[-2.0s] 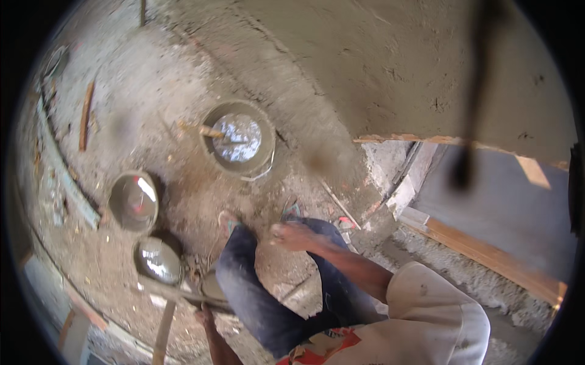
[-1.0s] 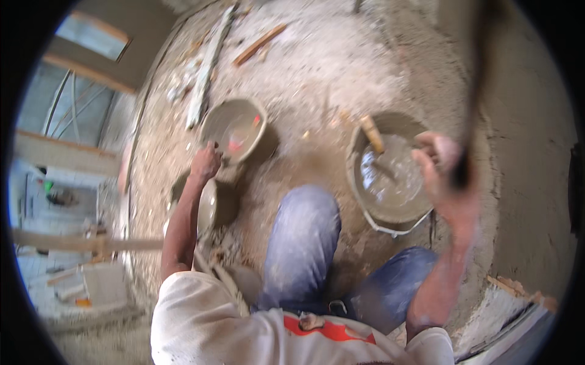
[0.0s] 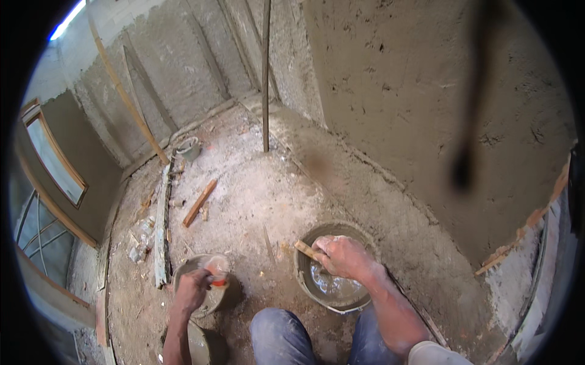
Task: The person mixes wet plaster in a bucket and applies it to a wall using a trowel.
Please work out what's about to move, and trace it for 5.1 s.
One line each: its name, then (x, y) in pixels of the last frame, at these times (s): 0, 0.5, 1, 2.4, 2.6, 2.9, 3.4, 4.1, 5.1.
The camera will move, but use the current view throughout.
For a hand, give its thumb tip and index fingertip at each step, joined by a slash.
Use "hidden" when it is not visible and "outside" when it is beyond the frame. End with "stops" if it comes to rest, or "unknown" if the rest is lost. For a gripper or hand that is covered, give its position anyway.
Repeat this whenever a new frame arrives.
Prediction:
plaster bucket with white wire handle: (336, 266) (336, 266) (336, 266) (339, 261) (345, 265) (364, 267) (369, 266) (358, 264) (341, 264)
metal trowel with wooden handle: (320, 259) (320, 259) (320, 259) (383, 262) (390, 271) (401, 260) (373, 238) (371, 273) (338, 259)
clear plastic cup with red label: (217, 272) (272, 278) (186, 285) hidden (210, 289) stops
left hand: (211, 280)/(212, 276) (257, 279)/(264, 275) (182, 288)/(181, 288) (306, 261)/(295, 266) (316, 260)/(303, 263) (344, 260)/(332, 259) (350, 262)/(340, 256) (334, 257)/(325, 256) (306, 258)/(301, 261)
right hand: (319, 257)/(320, 248) (333, 253)/(334, 246) (329, 264)/(327, 257) (385, 277)/(387, 272) (395, 281)/(400, 273) (412, 269)/(419, 262) (387, 243)/(387, 239) (384, 271)/(385, 268) (357, 261)/(355, 257)

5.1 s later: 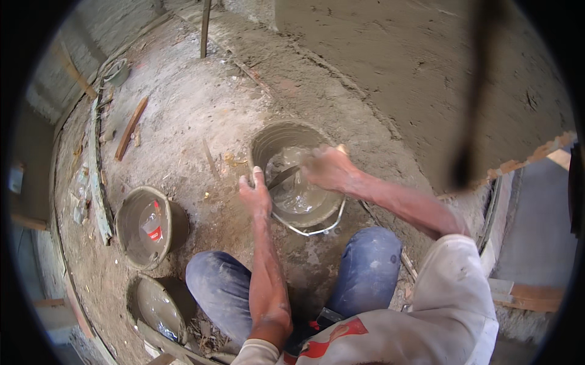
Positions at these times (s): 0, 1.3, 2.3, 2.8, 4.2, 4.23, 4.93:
plaster bucket with white wire handle: (297, 175) (283, 161) (318, 199) (318, 212) (308, 209) (309, 209) (312, 212)
metal trowel with wooden handle: (298, 169) (392, 222) (341, 178) (321, 214) (338, 190) (335, 186) (318, 205)
left hand: (256, 169)/(249, 174) (267, 112)/(256, 115) (294, 187)/(281, 177) (290, 216)/(274, 190) (274, 208)/(257, 188) (276, 209)/(259, 188) (283, 210)/(267, 187)
right hand: (317, 171)/(315, 166) (388, 236)/(386, 242) (355, 199)/(356, 188) (321, 223)/(327, 220) (347, 198)/(348, 191) (345, 194)/(346, 188) (334, 210)/(327, 200)

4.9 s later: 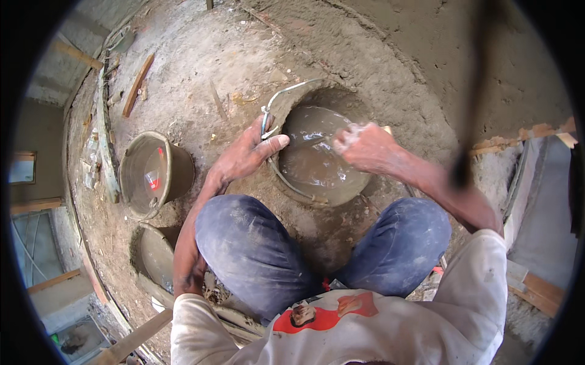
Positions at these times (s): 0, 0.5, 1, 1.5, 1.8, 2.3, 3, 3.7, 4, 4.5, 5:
plaster bucket with white wire handle: (323, 143) (320, 144) (324, 143) (323, 142) (326, 145) (325, 141) (318, 131) (323, 140) (330, 136) (327, 138) (322, 141)
metal trowel with wooden handle: (331, 140) (345, 141) (349, 155) (333, 163) (324, 166) (334, 174) (352, 125) (345, 123) (338, 147) (357, 106) (357, 154)
left hand: (287, 139)/(271, 117) (286, 142)/(271, 120) (282, 140)/(268, 120) (286, 132)/(273, 116) (290, 129)/(280, 115) (286, 119)/(273, 110) (276, 109)/(268, 107) (278, 122)/(271, 116) (283, 120)/(277, 114) (278, 118)/(274, 110) (278, 118)/(274, 113)
right hand: (349, 146)/(341, 134) (352, 149)/(361, 147) (351, 167)/(360, 163) (340, 176)/(349, 170) (332, 173)/(343, 176) (336, 170)/(340, 182) (361, 135)/(363, 129) (359, 129)/(360, 127) (338, 160)/(347, 159) (368, 120)/(369, 114) (364, 168)/(367, 164)

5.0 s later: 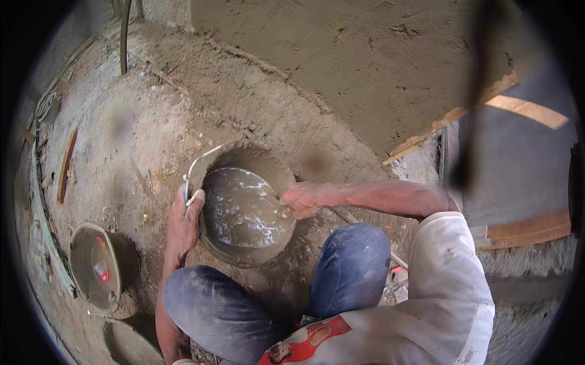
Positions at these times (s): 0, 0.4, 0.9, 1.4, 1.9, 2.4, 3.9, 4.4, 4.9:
plaster bucket with white wire handle: (243, 204) (243, 200) (239, 199) (242, 196) (240, 199) (246, 195) (248, 195) (258, 193) (256, 194)
metal trowel with wooden handle: (280, 203) (266, 222) (253, 170) (265, 190) (264, 209) (275, 210) (275, 218) (283, 204) (274, 214)
left hand: (198, 194)/(193, 188) (201, 187)/(196, 183) (194, 188)/(184, 181) (195, 190)/(189, 184) (193, 192)/(186, 186) (195, 186)/(190, 177) (200, 178)/(197, 174) (221, 170)/(212, 165) (216, 175)/(203, 169)
right hand: (290, 214)/(291, 208) (270, 231)/(279, 232) (269, 183)/(271, 179) (277, 200)/(280, 191) (279, 216)/(279, 207) (282, 216)/(283, 209) (299, 222)/(300, 213) (298, 202)/(297, 196) (285, 220)/(284, 211)

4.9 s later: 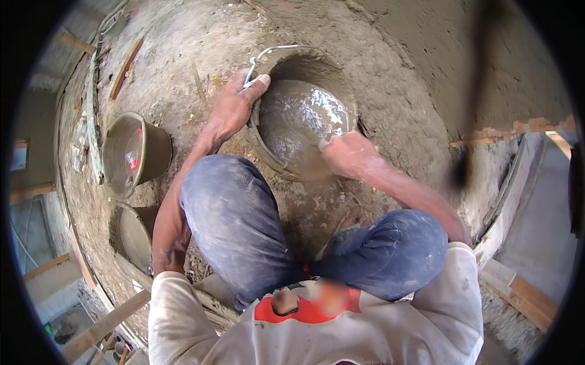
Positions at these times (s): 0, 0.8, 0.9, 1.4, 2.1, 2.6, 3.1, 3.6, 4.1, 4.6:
plaster bucket with white wire handle: (303, 113) (299, 114) (296, 114) (292, 116) (300, 113) (296, 111) (296, 112) (300, 108) (292, 107) (291, 108)
metal trowel with wooden handle: (319, 144) (321, 133) (317, 130) (344, 150) (364, 115) (319, 139) (409, 108) (360, 103) (309, 137) (470, 55)
left hand: (264, 80)/(256, 74) (263, 80)/(257, 82) (259, 80)/(254, 80) (239, 84)/(239, 81) (264, 78)/(257, 81) (255, 80)/(250, 79) (243, 79)/(242, 76) (265, 69)/(259, 68) (246, 74)/(245, 75) (238, 75)/(236, 76)
right hand: (329, 155)/(332, 146) (331, 140)/(339, 135) (323, 144)/(331, 139) (367, 165)/(371, 164) (384, 130)/(389, 122) (323, 148)/(331, 142) (426, 119)/(423, 127) (379, 118)/(383, 109) (320, 147)/(328, 138) (467, 72)/(461, 79)

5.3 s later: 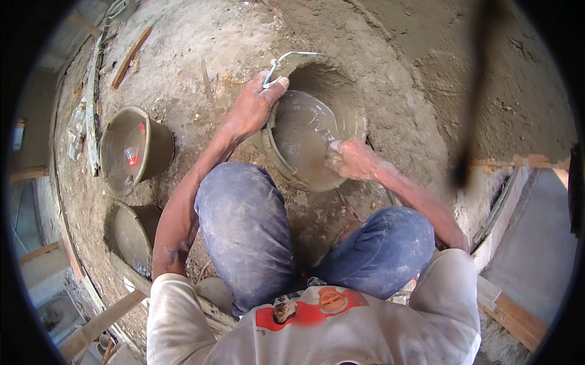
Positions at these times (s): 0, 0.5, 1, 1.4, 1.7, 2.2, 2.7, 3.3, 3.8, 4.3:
metal trowel with wooden handle: (328, 145) (371, 101) (394, 108) (331, 146) (326, 153) (557, 118) (350, 120) (372, 152) (515, 142) (345, 151)
left hand: (283, 83)/(276, 79) (259, 82)/(255, 79) (291, 78)/(283, 78) (282, 83)/(277, 82) (267, 85)/(266, 87) (265, 85)/(263, 82) (301, 82)/(290, 83) (277, 80)/(275, 82) (290, 77)/(281, 82) (310, 86)/(297, 82)
right hand: (330, 163)/(335, 155) (398, 113)/(395, 120) (414, 125)/(419, 124) (335, 161)/(341, 155) (345, 168)/(351, 159) (552, 125)/(544, 128) (366, 139)/(369, 133) (396, 169)/(395, 163) (514, 163)/(512, 163) (355, 163)/(357, 153)

